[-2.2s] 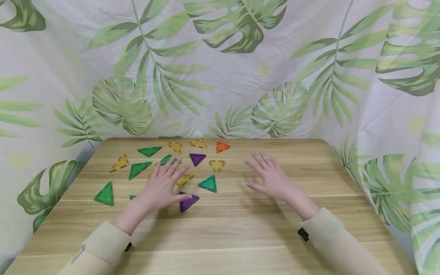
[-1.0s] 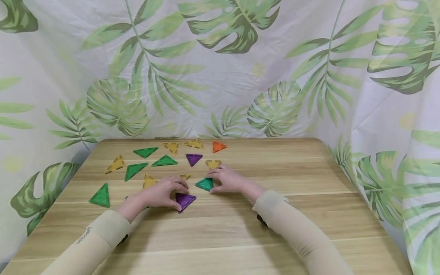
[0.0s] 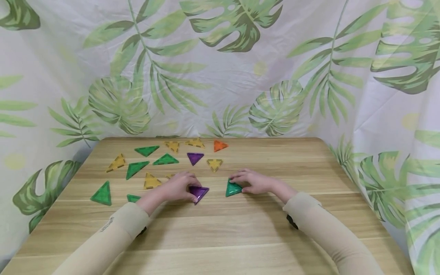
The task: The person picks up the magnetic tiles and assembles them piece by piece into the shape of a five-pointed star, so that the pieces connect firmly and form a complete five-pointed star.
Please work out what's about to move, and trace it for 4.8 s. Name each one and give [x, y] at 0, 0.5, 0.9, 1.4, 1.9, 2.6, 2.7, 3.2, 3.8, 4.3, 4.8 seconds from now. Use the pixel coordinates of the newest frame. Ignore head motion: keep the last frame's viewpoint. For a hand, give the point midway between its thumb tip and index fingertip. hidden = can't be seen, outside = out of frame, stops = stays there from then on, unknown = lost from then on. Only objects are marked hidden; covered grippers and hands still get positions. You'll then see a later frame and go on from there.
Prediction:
teal triangle tile: [232, 189] [233, 189] [233, 189] [233, 188] [238, 186] [241, 185] [241, 185] [241, 185] [240, 182] stops
purple triangle tile: [199, 193] [209, 187] [218, 185] [223, 185] [227, 184] [230, 182] [230, 182] [230, 182] [230, 179] stops
yellow equilateral triangle tile: [214, 164] [214, 164] [214, 164] [214, 164] [215, 164] [214, 164] [213, 164] [206, 172] [204, 179] [210, 182] [218, 182]
left hand: [193, 193] [204, 187] [211, 186] [216, 186] [208, 170] [207, 166] [206, 166] [199, 173] [196, 178] [202, 180] [210, 180]

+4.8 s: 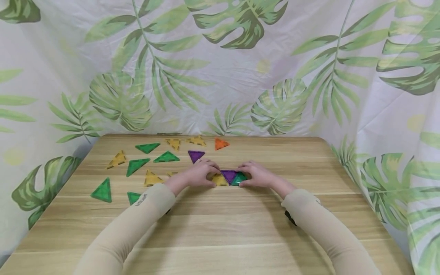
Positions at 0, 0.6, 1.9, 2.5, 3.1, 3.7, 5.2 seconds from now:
purple triangle tile: [195, 156] hidden [195, 156] [194, 157] [198, 157] [209, 160] [235, 196]
left hand: [211, 179] [199, 164] [187, 156] [184, 154] [187, 154] [196, 158] [222, 190]

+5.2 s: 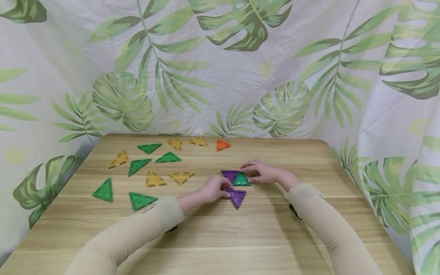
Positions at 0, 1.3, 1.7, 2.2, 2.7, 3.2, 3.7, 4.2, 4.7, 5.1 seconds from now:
orange triangle tile: [222, 145] [222, 145] [222, 145] [222, 145] [222, 144] [220, 148] [216, 154] [211, 161] stops
left hand: [224, 191] [229, 193] [229, 189] [219, 163] [215, 156] [211, 159] [205, 165] [200, 168] [201, 160] [200, 160]

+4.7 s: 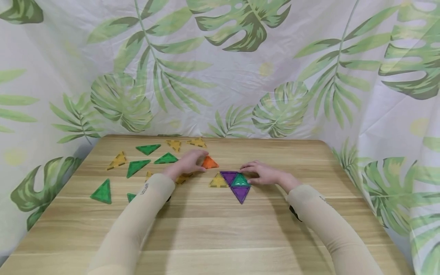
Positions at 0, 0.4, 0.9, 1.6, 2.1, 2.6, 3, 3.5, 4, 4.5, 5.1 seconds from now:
teal triangle tile: [240, 181] [240, 181] [240, 181] [240, 181] [240, 181] [241, 181] [240, 181] [240, 181] [240, 181] [242, 183] [258, 184]
purple triangle tile: [229, 177] [229, 177] [229, 177] [229, 177] [229, 177] [229, 177] [229, 177] [229, 177] [229, 177] [230, 177] [246, 178]
yellow equilateral triangle tile: [218, 181] [218, 181] [218, 181] [218, 181] [218, 181] [218, 181] [218, 181] [218, 181] [218, 181] [220, 180] [236, 182]
purple triangle tile: [241, 193] [241, 193] [241, 193] [241, 193] [241, 193] [241, 193] [241, 193] [241, 193] [241, 193] [243, 195] [258, 196]
orange triangle tile: [209, 163] [209, 163] [209, 164] [212, 168] [215, 180] [217, 187] [218, 192] [218, 193] [218, 193] [219, 193] [235, 194]
left hand: [200, 161] [199, 161] [199, 164] [202, 168] [205, 180] [207, 188] [209, 193] [210, 195] [208, 193] [184, 175] [158, 174]

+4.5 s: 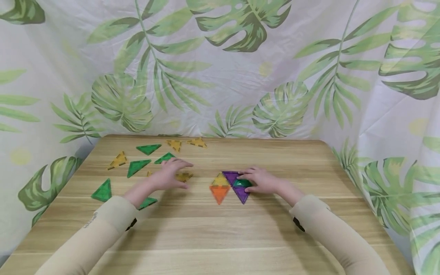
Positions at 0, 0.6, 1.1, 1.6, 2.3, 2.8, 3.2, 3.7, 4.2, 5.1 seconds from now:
teal triangle tile: [242, 183] [258, 184] [271, 182] [278, 177] [280, 175] stops
purple triangle tile: [230, 177] [246, 178] [260, 176] [268, 171] stops
yellow equilateral triangle tile: [220, 180] [236, 182] [250, 178] [257, 173] stops
purple triangle tile: [243, 195] [258, 196] [272, 194] [279, 189] [283, 185] stops
orange triangle tile: [219, 193] [235, 194] [250, 189] [257, 183] stops
yellow right triangle tile: [184, 177] [184, 177] [184, 177] [184, 177] [184, 177] [184, 177] [184, 177] [177, 179] [184, 180] [216, 181]
left hand: [184, 175] [158, 174] [149, 178] stops
right hand: [233, 183] [249, 184] [262, 182] [269, 177] [254, 169] [218, 166] [193, 170] [179, 183] [187, 185] [217, 180]

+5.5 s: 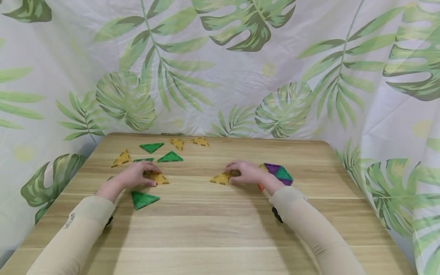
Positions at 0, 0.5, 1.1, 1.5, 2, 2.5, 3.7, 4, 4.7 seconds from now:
yellow right triangle tile: [221, 179] [222, 178] [231, 177] [234, 175] stops
yellow right triangle tile: [159, 179] [159, 179] [159, 178] [159, 178] [162, 178] [177, 175] [209, 172] [216, 171] [223, 172]
left hand: [152, 177] [153, 177] [153, 177] [151, 174] [152, 175] [168, 172] [202, 169] [209, 169] [215, 169]

